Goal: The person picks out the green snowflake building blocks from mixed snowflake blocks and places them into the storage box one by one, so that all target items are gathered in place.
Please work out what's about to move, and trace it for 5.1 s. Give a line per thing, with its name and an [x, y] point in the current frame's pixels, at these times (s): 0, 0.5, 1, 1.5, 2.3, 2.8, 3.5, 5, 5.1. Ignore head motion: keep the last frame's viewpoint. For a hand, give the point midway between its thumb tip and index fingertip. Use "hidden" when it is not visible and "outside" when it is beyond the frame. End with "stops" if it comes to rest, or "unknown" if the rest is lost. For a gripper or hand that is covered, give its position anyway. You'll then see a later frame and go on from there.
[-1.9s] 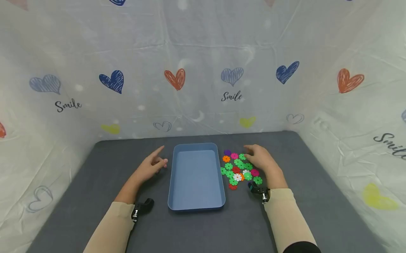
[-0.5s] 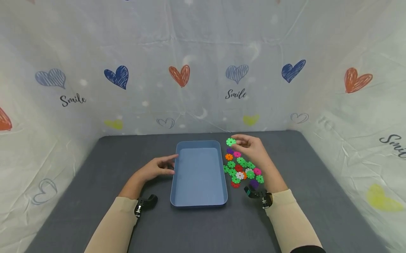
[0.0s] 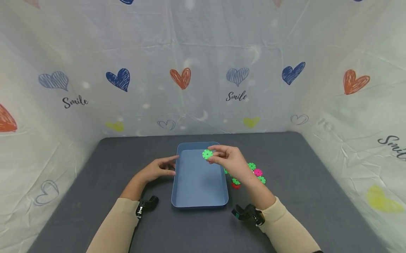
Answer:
green snowflake block: [207, 155] [185, 182] [180, 202] stops
green snowflake block: [244, 165] [244, 165] [244, 165] [244, 165] [244, 165] [244, 165] [245, 164] [187, 177] [184, 181]
right hand: [207, 154] [184, 181] [178, 203] [180, 203] [218, 158] [241, 162] [242, 165] [185, 176] [183, 181]

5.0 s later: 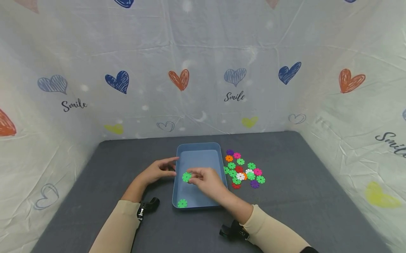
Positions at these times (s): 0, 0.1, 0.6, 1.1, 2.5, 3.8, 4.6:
green snowflake block: [187, 177] [184, 182] [182, 192] stops
green snowflake block: [240, 162] [240, 162] [240, 162] [240, 162] [240, 162] [226, 148] [189, 171]
right hand: [185, 176] [183, 181] [181, 192] [181, 184] [241, 154] [225, 150] [189, 171]

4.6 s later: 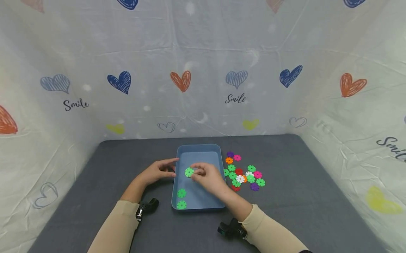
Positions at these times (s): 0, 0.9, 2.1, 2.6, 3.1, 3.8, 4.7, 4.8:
green snowflake block: [189, 172] [182, 181] stops
green snowflake block: [232, 168] [232, 168] [231, 167] [232, 157] [221, 147] [186, 158] [185, 171] [185, 171]
right hand: [189, 172] [186, 183] [230, 168] [231, 158] [218, 148] [184, 159] [184, 170] [184, 171]

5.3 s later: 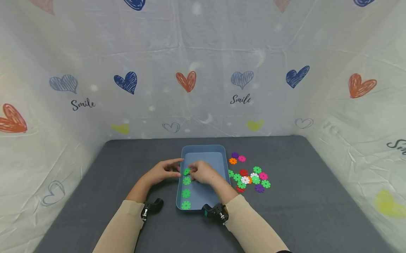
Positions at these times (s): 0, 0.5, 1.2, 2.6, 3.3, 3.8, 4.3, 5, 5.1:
green snowflake block: [231, 174] [231, 174] [231, 174] [232, 154] [203, 150] [191, 160] [187, 166] stops
right hand: [189, 171] [189, 170] [230, 162] [227, 152] [200, 149] [189, 160] [186, 164] [207, 158] [214, 158]

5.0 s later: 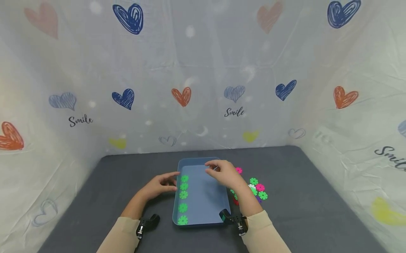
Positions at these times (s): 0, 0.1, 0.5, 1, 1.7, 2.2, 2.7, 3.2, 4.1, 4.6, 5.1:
green snowflake block: [254, 181] [254, 181] [254, 181] [254, 181] [256, 178] [243, 164] [213, 175] [196, 201] [194, 220] stops
right hand: [203, 169] [210, 169] [238, 167] [254, 182] [255, 177] [241, 163] [212, 176] [194, 203] [194, 213] [219, 181] [232, 191]

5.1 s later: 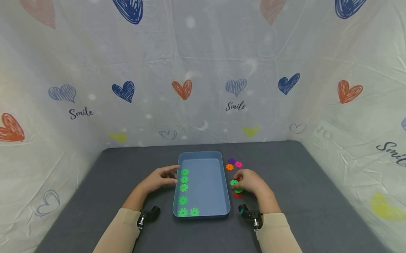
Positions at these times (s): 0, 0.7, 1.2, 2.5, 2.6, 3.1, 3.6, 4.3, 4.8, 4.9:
green snowflake block: [234, 183] [233, 173] [223, 166] [194, 198] stops
green snowflake block: [253, 185] [253, 185] [253, 185] [253, 185] [253, 185] [253, 185] [253, 185] [254, 183] [252, 174] [251, 169]
right hand: [232, 184] [233, 176] [223, 169] [193, 200] [193, 198] [207, 179] [238, 171] [252, 184] [252, 172] [250, 166]

